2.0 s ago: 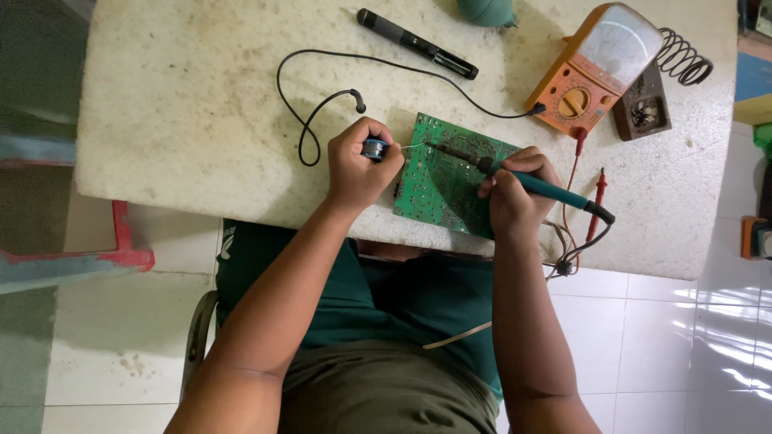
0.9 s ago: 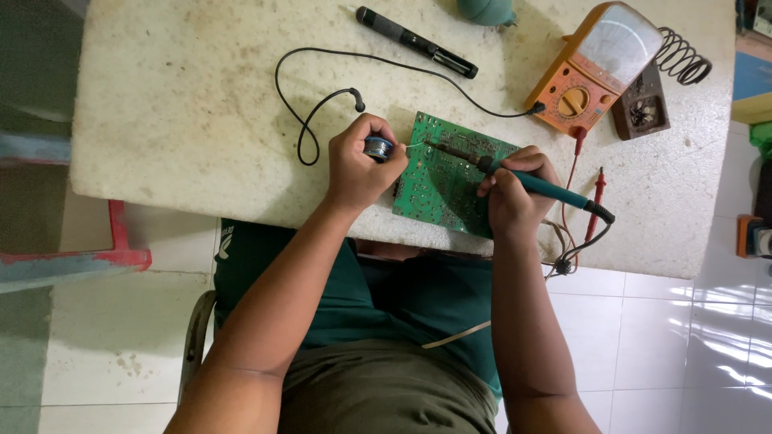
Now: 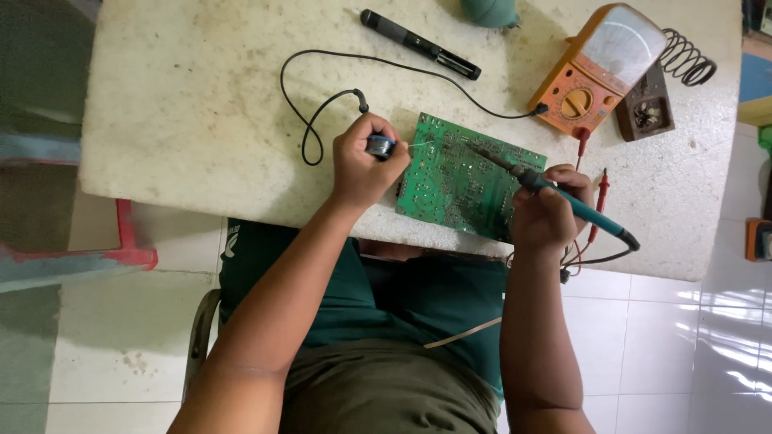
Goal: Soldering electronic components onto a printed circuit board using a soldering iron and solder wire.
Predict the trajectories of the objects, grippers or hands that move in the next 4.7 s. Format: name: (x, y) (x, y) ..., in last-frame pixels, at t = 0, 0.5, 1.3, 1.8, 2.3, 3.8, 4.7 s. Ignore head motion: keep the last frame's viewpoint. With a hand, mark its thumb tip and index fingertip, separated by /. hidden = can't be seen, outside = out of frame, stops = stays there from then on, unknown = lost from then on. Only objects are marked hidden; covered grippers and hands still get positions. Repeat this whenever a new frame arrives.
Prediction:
teal soldering iron: (555, 194) (551, 194) (535, 201) stops
small spool of solder wire: (380, 146) (398, 148) (399, 160) stops
left hand: (406, 147)/(394, 146) (421, 151)/(410, 149) (418, 168)/(410, 164) stops
right hand: (546, 190)/(556, 181) (539, 187)/(552, 188) (524, 191)/(533, 194) (519, 196)/(528, 200) stops

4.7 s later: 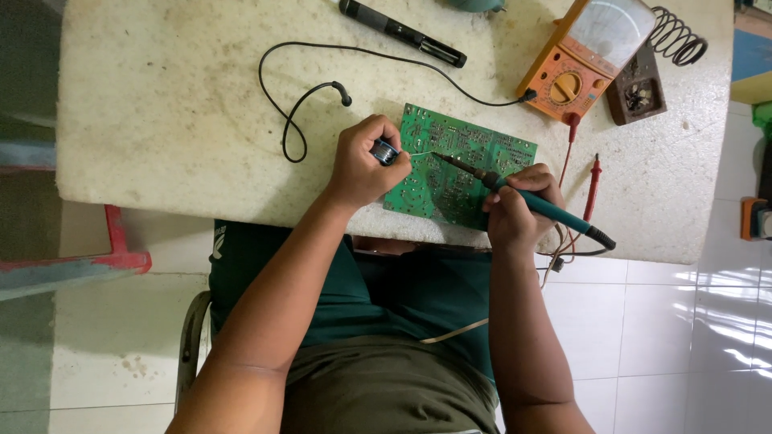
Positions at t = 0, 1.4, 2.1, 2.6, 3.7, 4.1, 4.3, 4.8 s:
teal soldering iron: (523, 197) (523, 196) (530, 198) (538, 201) (525, 214) stops
right hand: (503, 186)/(515, 191) (503, 186)/(515, 190) (521, 190)/(530, 193) (526, 193)/(537, 195) (503, 197)/(515, 206) stops

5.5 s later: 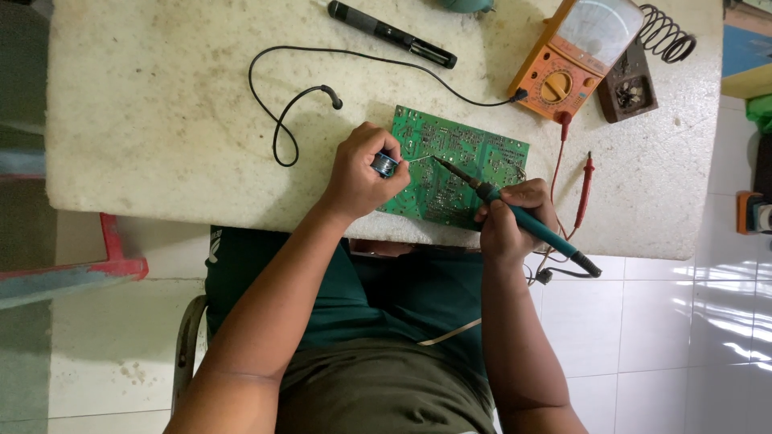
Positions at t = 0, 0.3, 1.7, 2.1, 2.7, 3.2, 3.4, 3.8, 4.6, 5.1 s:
teal soldering iron: (516, 213) (516, 212) (517, 212) (517, 211) (522, 194) (519, 189) (524, 194) (519, 210) (518, 216) (516, 216)
small spool of solder wire: (385, 164) (385, 164) (383, 163) (381, 164) (370, 155) (369, 154) (373, 156) stops
right hand: (495, 198)/(507, 206) (494, 196)/(505, 205) (493, 196)/(506, 203) (494, 196)/(506, 203) (507, 184)/(515, 182) (502, 179)/(505, 172) (509, 184)/(518, 181) (493, 193)/(509, 199) (497, 204)/(510, 210) (492, 203)/(505, 209)

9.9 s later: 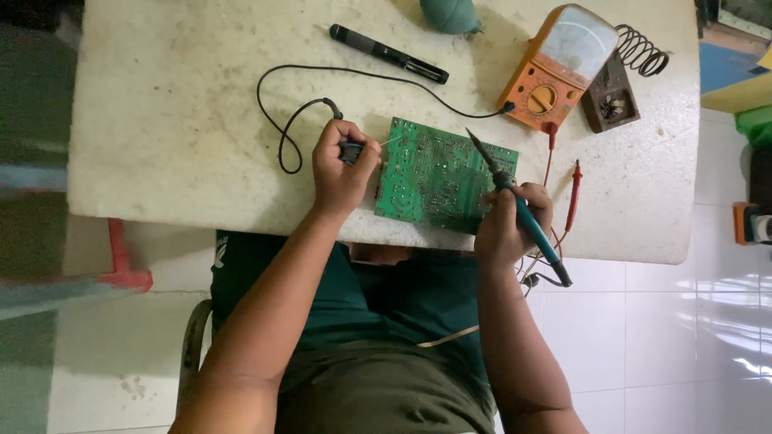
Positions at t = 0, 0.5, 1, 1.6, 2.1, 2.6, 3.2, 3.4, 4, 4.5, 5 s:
teal soldering iron: (520, 206) (534, 203) (534, 214) (517, 226) (516, 222) (530, 227) (516, 228) (513, 229) (502, 235) (505, 235) (534, 223)
small spool of solder wire: (351, 152) (355, 154) (393, 211) (423, 239) (426, 237) (438, 233) (431, 245) (430, 246) (411, 238) (411, 237) (363, 211)
left hand: (376, 143)/(359, 143) (380, 149)/(367, 149) (423, 213)/(413, 204) (443, 252)/(444, 232) (443, 249)/(443, 230) (443, 244)/(441, 227) (434, 261)/(442, 240) (453, 257)/(443, 236) (429, 245)/(437, 240) (437, 239)/(438, 244) (387, 201)/(386, 209)
right hand: (507, 190)/(516, 194) (534, 188)/(539, 182) (486, 217)/(522, 205) (459, 236)/(492, 230) (464, 230)/(491, 230) (473, 232)/(508, 236) (463, 238)/(492, 240) (459, 240)/(487, 240) (456, 237)/(474, 240) (458, 236)/(481, 242) (488, 221)/(518, 222)

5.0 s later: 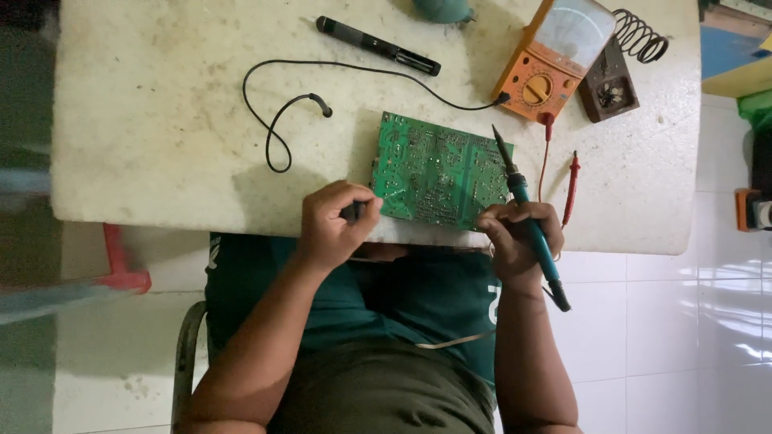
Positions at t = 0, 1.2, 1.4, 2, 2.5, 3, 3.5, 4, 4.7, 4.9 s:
teal soldering iron: (530, 218) (504, 188) (494, 190) (500, 186) stops
left hand: (379, 199)/(378, 208) (377, 199)/(370, 204) (379, 199)/(370, 203) (353, 197)/(361, 203) (354, 200)/(364, 210) (367, 188)/(375, 213) (369, 191)/(370, 201) (377, 191)/(383, 194) (380, 198)/(387, 199) (379, 197)/(387, 198)
right hand: (483, 218)/(513, 218) (562, 196)/(507, 174) (552, 194)/(497, 174) (556, 188)/(503, 172) (559, 188)/(507, 174) (560, 187)/(511, 172) (557, 184)/(511, 171) (552, 183)/(508, 171) stops

